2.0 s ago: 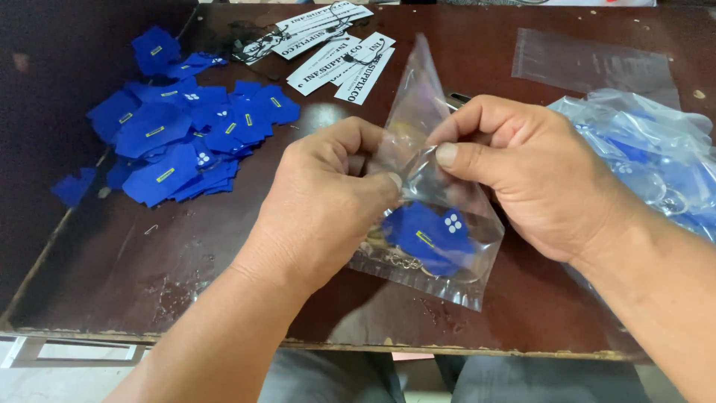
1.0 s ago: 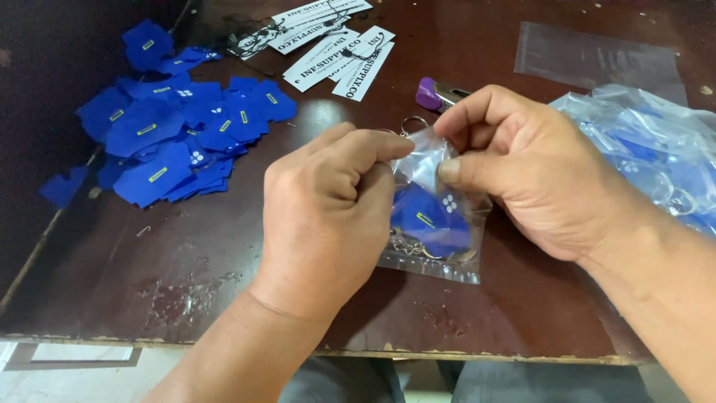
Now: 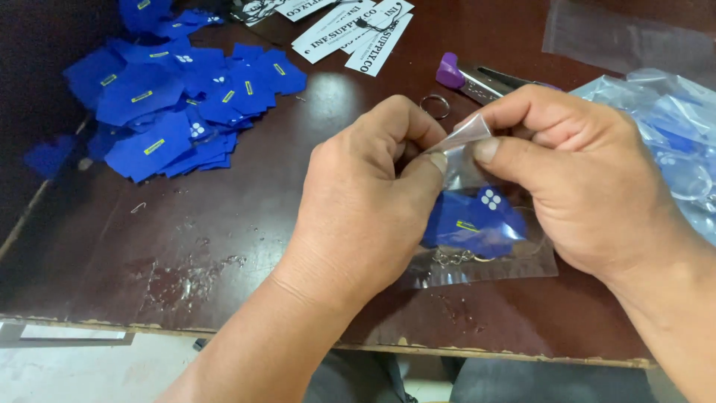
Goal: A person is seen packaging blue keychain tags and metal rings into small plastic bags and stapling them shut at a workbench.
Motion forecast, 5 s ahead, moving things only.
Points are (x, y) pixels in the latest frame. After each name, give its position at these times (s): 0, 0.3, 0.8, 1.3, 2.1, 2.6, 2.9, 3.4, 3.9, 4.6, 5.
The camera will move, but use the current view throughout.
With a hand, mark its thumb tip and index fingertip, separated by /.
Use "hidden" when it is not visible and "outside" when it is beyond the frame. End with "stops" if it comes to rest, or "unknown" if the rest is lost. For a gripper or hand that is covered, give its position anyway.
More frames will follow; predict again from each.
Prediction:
clear bag filled with blue tags and rings: (479, 218) (463, 225) (464, 225) (464, 218) (465, 221) (471, 206) (465, 206) (464, 203) (464, 208) stops
purple and metal stapler: (487, 83) (487, 83) (487, 83) (487, 83) (487, 83) (487, 83) (473, 70) (589, 2) (564, 12) (504, 61) (478, 56)
left hand: (439, 158)/(440, 168) (427, 171)/(459, 162) (420, 166)/(457, 146) (462, 157)/(446, 176) (448, 166)/(434, 184) (433, 159)/(426, 174) (428, 157)/(421, 172) (426, 156)/(419, 172) (429, 159)/(426, 168) (433, 157)/(420, 171) (437, 154)/(426, 173)
right hand: (473, 148)/(460, 133) (468, 156)/(463, 150) (491, 160)/(486, 148) (489, 162)/(473, 164) (470, 152)/(470, 160) (534, 15)/outside (465, 87)/(480, 63) outside outside outside/(498, 23) outside/(460, 59)

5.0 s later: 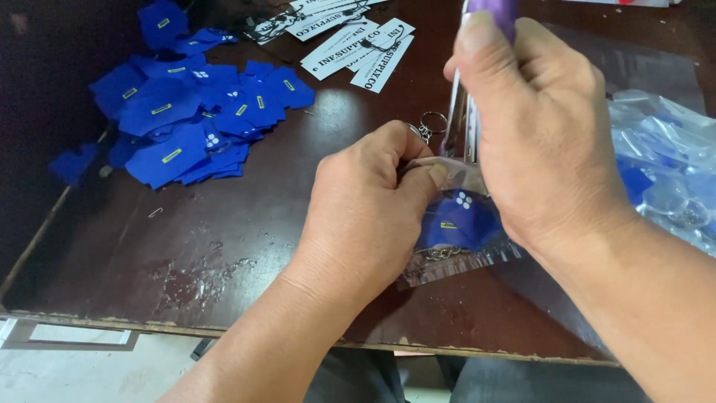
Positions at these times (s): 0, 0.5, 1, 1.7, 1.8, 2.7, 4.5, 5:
clear bag filled with blue tags and rings: (459, 222) (455, 219) (454, 226) (456, 218) (459, 224) (470, 204) (609, 148) (573, 174)
purple and metal stapler: (470, 90) (475, 113) (452, 118) (447, 107) (448, 108) (487, 80) (482, 102) (482, 102)
empty clear plastic bag: (638, 65) (638, 65) (638, 65) (638, 65) (638, 65) (638, 65) (638, 65) (574, 35)
clear round keychain with metal ring: (425, 129) (425, 129) (425, 129) (425, 129) (425, 129) hidden (425, 134) (405, 143)
left hand: (436, 167)/(426, 184) (428, 164)/(418, 177) (430, 170)/(420, 179) (457, 188)/(432, 147) (466, 188)/(426, 106) (496, 151)/(427, 183) (422, 145)/(430, 141) (555, 230)/(532, 206)
right hand: (474, 20)/(457, 83) outside/(463, 59) outside/(447, 37) outside/(443, 39) outside/(436, 51) outside/(487, 29) unknown

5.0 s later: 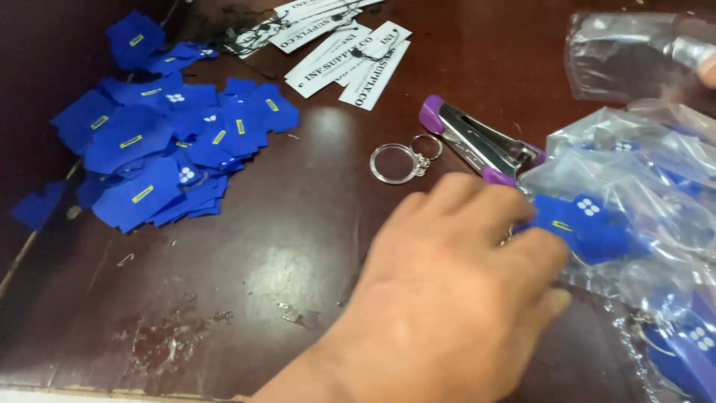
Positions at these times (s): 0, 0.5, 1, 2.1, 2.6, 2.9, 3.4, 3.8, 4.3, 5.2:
clear bag filled with blue tags and rings: (580, 229) (590, 245) stops
empty clear plastic bag: (573, 64) (536, 35) (398, 269) (338, 245) (318, 250) (334, 268) (335, 272) (338, 273) (343, 273) (384, 283)
clear round keychain with metal ring: (405, 160) (405, 160) (405, 160) (405, 160) (405, 160) (405, 160) (405, 160) (405, 160) (400, 181) (466, 76)
left hand: (559, 297)/(533, 266) (482, 99)/(348, 21) (338, 180)/(351, 208) (268, 156)/(281, 151) (215, 143)/(221, 155) (261, 158)/(266, 172) (274, 166)/(278, 176) (277, 171)/(282, 170) (273, 166)/(278, 176) (336, 175)/(350, 178)

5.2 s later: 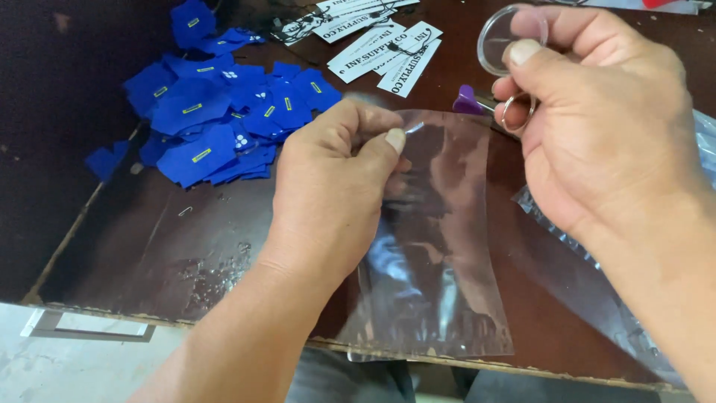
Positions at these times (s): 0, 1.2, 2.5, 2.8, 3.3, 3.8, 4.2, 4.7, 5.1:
clear bag filled with blue tags and rings: (548, 218) (548, 218) (548, 218) (548, 218) (548, 218) (548, 218) (548, 218) (548, 218) (582, 208)
empty clear plastic bag: (431, 235) (439, 233) (428, 238) (432, 218) (444, 203) (443, 206) (439, 186) (437, 188) (444, 184)
clear round keychain with metal ring: (512, 56) (520, 90) (447, 123) (463, 96) (485, 46) (473, 62) (517, 81) (540, 74) (615, 209)
clear bag packed with blue tags and keychains: hidden hidden hidden hidden (687, 309) (687, 309) (687, 309) (687, 309) (704, 274)
left hand: (394, 135)/(406, 139) (400, 140)/(405, 159) (404, 153)/(405, 153) (418, 124)/(420, 130) (420, 118)/(420, 119) (412, 116)/(411, 120) (394, 105)/(393, 112) stops
right hand: (508, 55)/(516, 25) (539, 70)/(537, 68) (459, 103)/(454, 83) (473, 80)/(470, 64) (492, 35)/(492, 8) (470, 56)/(466, 30) (521, 76)/(504, 63) (552, 65)/(526, 51) (636, 191)/(598, 178)

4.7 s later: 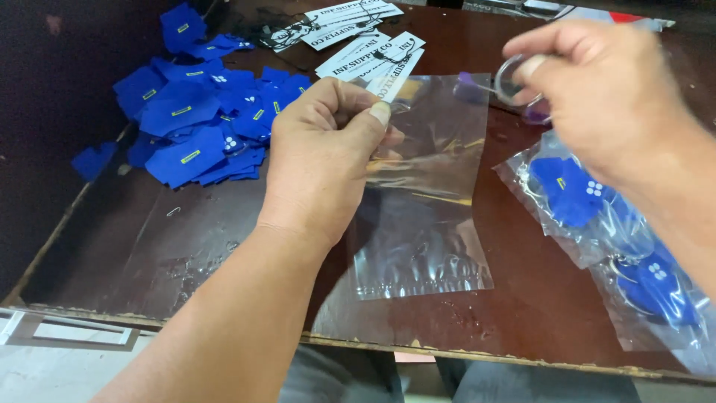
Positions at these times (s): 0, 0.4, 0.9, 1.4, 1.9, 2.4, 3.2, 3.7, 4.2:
clear bag filled with blue tags and rings: (562, 193) (570, 204) (567, 168) stops
empty clear plastic bag: (423, 188) (429, 184) (429, 186) (422, 187) (434, 211) (427, 213) (429, 201) (427, 202) (427, 207)
clear round keychain with metal ring: (518, 81) (584, 209) (645, 141) (654, 46) (541, 52) (453, 98) (439, 91) (436, 113) (448, 100)
clear bag packed with blue tags and keychains: (654, 293) (669, 263) (689, 224) (661, 220) stops
left hand: (380, 109)/(380, 115) (381, 104)/(379, 111) (386, 107)/(384, 116) (387, 109)/(383, 117) (410, 131)/(411, 142) (410, 133)/(408, 138) (411, 132)/(399, 129) (410, 134)/(401, 131) (406, 126)/(404, 131)
right hand: (529, 73)/(505, 60) (607, 191)/(573, 179) (657, 127)/(636, 113) (662, 34)/(652, 34) (539, 48)/(542, 31) (457, 90)/(452, 57) (440, 86)/(427, 66) (436, 96)/(421, 79) (443, 95)/(430, 74)

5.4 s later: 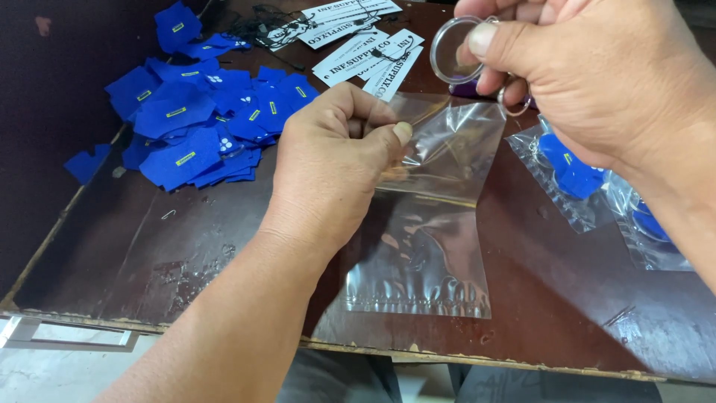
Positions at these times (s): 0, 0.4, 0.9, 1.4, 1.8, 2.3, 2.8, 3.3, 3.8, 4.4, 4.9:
empty clear plastic bag: (427, 204) (432, 196) (429, 192) (424, 194) (417, 204) (422, 192) (430, 170) (419, 139) (423, 123) (439, 182) (447, 197)
clear round keychain with metal ring: (463, 53) (446, 83) (458, 91) (464, 102) (443, 142) (432, 126) (412, 117) (423, 102) (428, 83) (450, 105) (482, 123)
left hand: (405, 129)/(394, 130) (412, 135)/(388, 128) (406, 129)/(390, 126) (397, 116)/(387, 122) (402, 121)/(388, 124) (404, 120)/(391, 116) (392, 100)/(381, 104) (373, 40)/(367, 48) outside/(380, 8) (398, 75)/(394, 91) (435, 93)/(426, 126)
right hand: (473, 40)/(460, 17) (451, 78)/(449, 56) (461, 77)/(458, 73) (469, 84)/(462, 81) (435, 115)/(416, 109) (468, 88)/(395, 84) unknown

